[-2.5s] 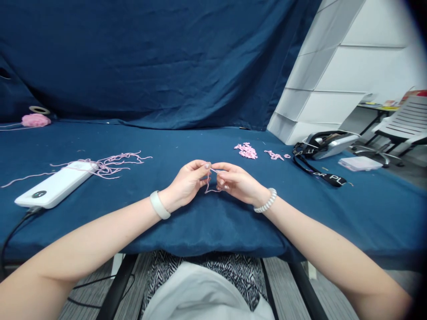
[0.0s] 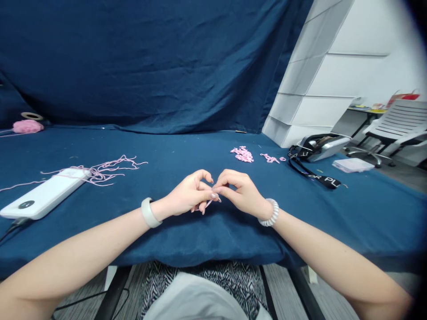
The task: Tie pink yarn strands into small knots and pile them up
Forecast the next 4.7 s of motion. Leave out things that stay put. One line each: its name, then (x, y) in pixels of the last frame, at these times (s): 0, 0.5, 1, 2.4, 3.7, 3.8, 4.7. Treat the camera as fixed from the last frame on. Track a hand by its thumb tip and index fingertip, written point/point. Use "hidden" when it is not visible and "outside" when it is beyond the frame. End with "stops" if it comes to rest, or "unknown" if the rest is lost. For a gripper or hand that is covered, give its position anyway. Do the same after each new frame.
pink yarn strand: (209, 202) (213, 194) (214, 196) (214, 200) (214, 195) (216, 194) (218, 181)
left hand: (220, 194)/(210, 182) (218, 195)/(213, 177) (218, 197)/(216, 171) (221, 200)/(218, 171) (222, 192)/(218, 180) (221, 194)/(215, 191) (217, 186)/(215, 187)
right hand: (214, 188)/(216, 194) (214, 192)/(213, 193) (213, 188)/(216, 195) (212, 191)/(216, 194) (214, 184)/(217, 189) (216, 182)/(220, 186) (226, 169)/(226, 175)

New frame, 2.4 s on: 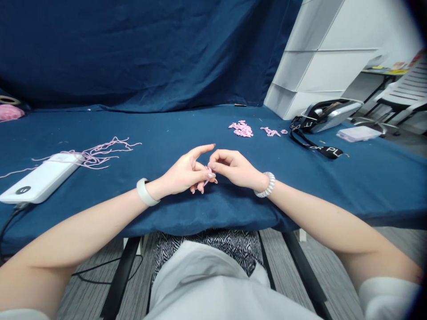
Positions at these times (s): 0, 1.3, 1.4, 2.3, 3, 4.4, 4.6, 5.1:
pink yarn strand: (209, 175) (209, 171) (211, 168) (213, 156) (215, 171) (206, 154) (206, 156) (202, 159)
left hand: (217, 175)/(213, 146) (217, 166)/(214, 156) (216, 168)/(211, 166) (213, 161)/(211, 163) (212, 177)/(211, 178) (206, 152)/(204, 146) (208, 153)/(202, 151) (206, 150)/(198, 149)
right hand: (207, 166)/(212, 169) (208, 158)/(213, 164) (210, 156)/(215, 161) (221, 142)/(222, 149) (211, 148)/(214, 159) (204, 153)/(209, 161) (205, 153)/(210, 159) (202, 154)/(207, 163)

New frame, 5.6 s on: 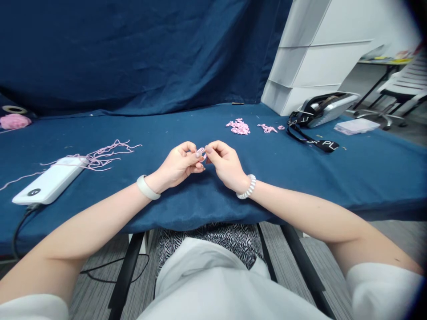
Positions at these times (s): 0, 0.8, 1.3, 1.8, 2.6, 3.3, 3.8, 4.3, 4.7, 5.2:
pink yarn strand: (201, 152) (203, 163) (205, 159) (207, 160) (203, 165) (205, 164) (206, 159) (204, 161) (202, 162) (208, 170)
left hand: (205, 154)/(194, 153) (209, 167)/(209, 165) (209, 164)/(204, 158) (210, 161)/(200, 156) (213, 174)/(207, 173) (210, 164)/(201, 165) (209, 158)/(198, 157) (210, 157)/(201, 158) (209, 156)/(198, 160) (213, 170)/(205, 170)
right hand: (204, 147)/(207, 155) (199, 158)/(204, 163) (204, 152)/(207, 157) (205, 152)/(207, 157) (199, 167)/(200, 159) (204, 155)/(207, 172) (202, 154)/(210, 163) (206, 160)/(213, 169) (203, 168)/(209, 172) (208, 173)/(210, 171)

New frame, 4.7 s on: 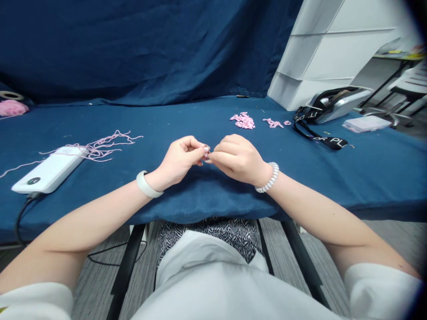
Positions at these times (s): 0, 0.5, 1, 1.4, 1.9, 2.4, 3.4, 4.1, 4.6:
pink yarn strand: (207, 156) (212, 164) (213, 172) (212, 174) (208, 175) (209, 176) (213, 155) stops
left hand: (214, 149)/(202, 153) (218, 164)/(209, 164) (218, 174)/(211, 174) (219, 174)/(211, 176) (216, 172)/(206, 172) (209, 156)/(210, 165) (215, 159)/(210, 159) stops
right hand: (208, 162)/(213, 166) (213, 166)/(214, 165) (211, 176)/(213, 176) (213, 179)/(213, 179) (213, 176)/(213, 178) (211, 177)/(214, 182) (212, 156)/(218, 159) stops

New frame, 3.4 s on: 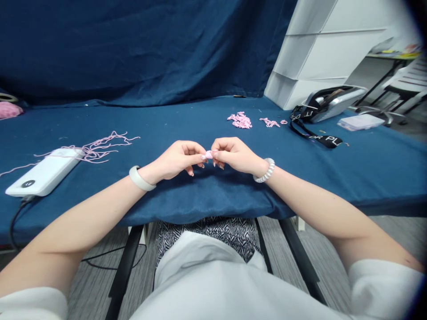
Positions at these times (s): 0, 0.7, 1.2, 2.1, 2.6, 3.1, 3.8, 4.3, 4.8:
right hand: (208, 156)/(215, 159) (207, 156)/(212, 159) (208, 156)/(212, 159) (215, 146)/(215, 153) (210, 148)/(218, 153) (208, 149)/(215, 156) (213, 136)/(216, 153) (209, 146)/(216, 154) (209, 149)/(215, 157)

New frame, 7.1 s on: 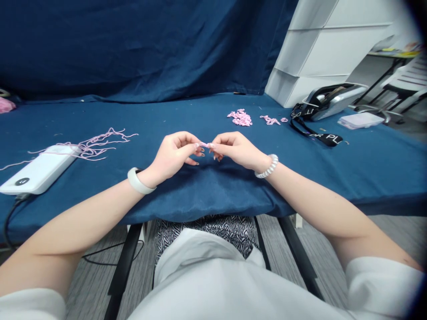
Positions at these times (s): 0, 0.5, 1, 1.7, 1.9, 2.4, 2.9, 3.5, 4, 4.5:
left hand: (203, 146)/(201, 146) (210, 151)/(207, 152) (210, 149)/(209, 151) (211, 153)/(209, 154) (211, 152)/(208, 154) (210, 150)/(206, 150) (203, 145)/(203, 144) (210, 155)/(207, 157) (206, 153)/(206, 156) (211, 156)/(208, 157)
right hand: (206, 148)/(213, 154) (204, 148)/(209, 158) (205, 146)/(213, 155) (205, 140)/(213, 154) (207, 135)/(213, 149) (205, 146)/(207, 145) (207, 152)/(206, 145) (213, 149)/(206, 147) (212, 150)/(209, 149) (212, 150)/(209, 152)

